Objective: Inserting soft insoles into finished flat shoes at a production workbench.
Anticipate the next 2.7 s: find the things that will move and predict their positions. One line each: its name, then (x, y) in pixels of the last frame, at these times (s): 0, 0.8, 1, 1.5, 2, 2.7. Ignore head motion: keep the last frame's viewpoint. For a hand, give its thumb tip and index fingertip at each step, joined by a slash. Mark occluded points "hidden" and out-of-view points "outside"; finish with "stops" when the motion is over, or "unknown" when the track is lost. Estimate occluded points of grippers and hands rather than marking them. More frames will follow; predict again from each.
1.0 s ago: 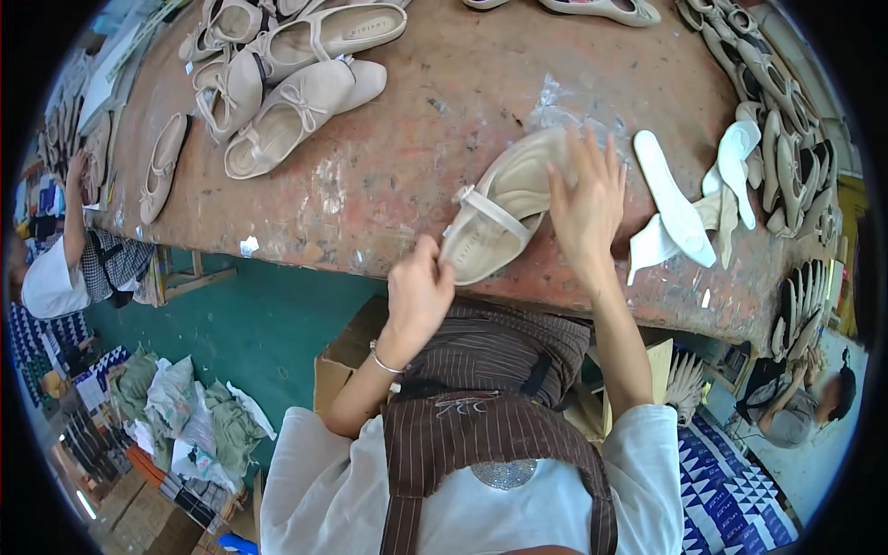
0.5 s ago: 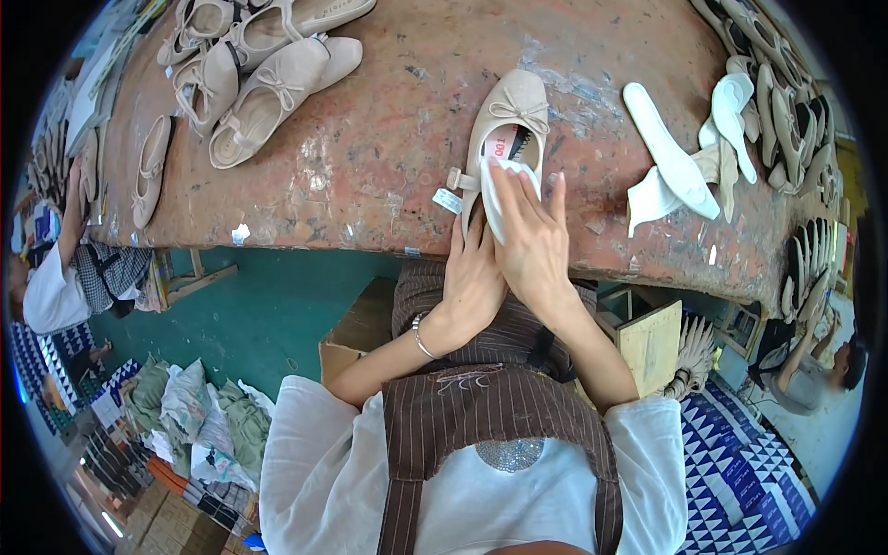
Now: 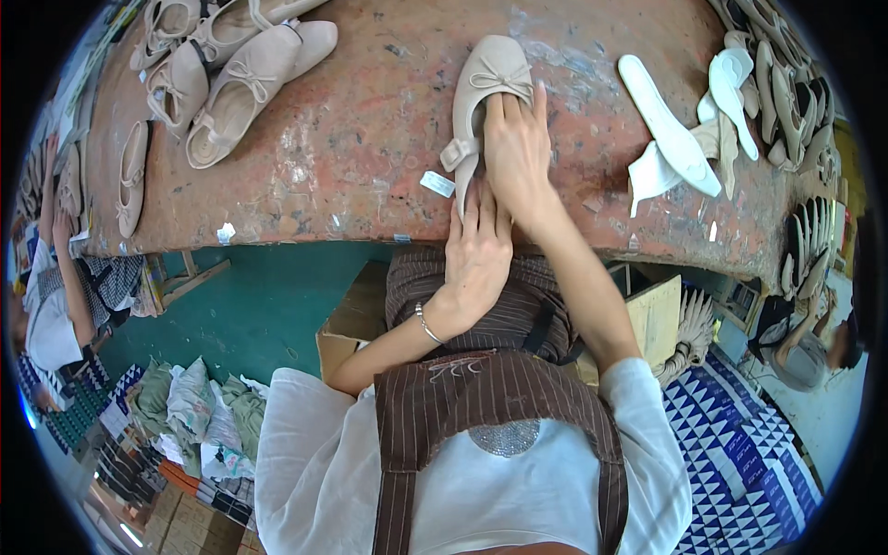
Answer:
beige flat shoe with bow and strap: (486, 125) (454, 103) outside hidden hidden hidden
soft white and beige insole: (477, 141) (444, 108) hidden hidden hidden hidden
beige flat shoe with bow and strap: hidden outside outside outside (485, 196) (485, 199)
soft white and beige insole: (669, 128) (669, 128) (662, 122) (741, 162) (621, 170) (450, 190)
left hand: (502, 234)/(496, 196) (446, 210)/(445, 188) (212, 83)/(204, 71) outside (447, 232)/(446, 222) (394, 203)/(377, 169)
right hand: (493, 140)/(496, 105) (535, 127)/(510, 101) (660, 129)/(672, 105) (737, 137)/(736, 119) (639, 198)/(624, 141) (484, 207)/(473, 196)

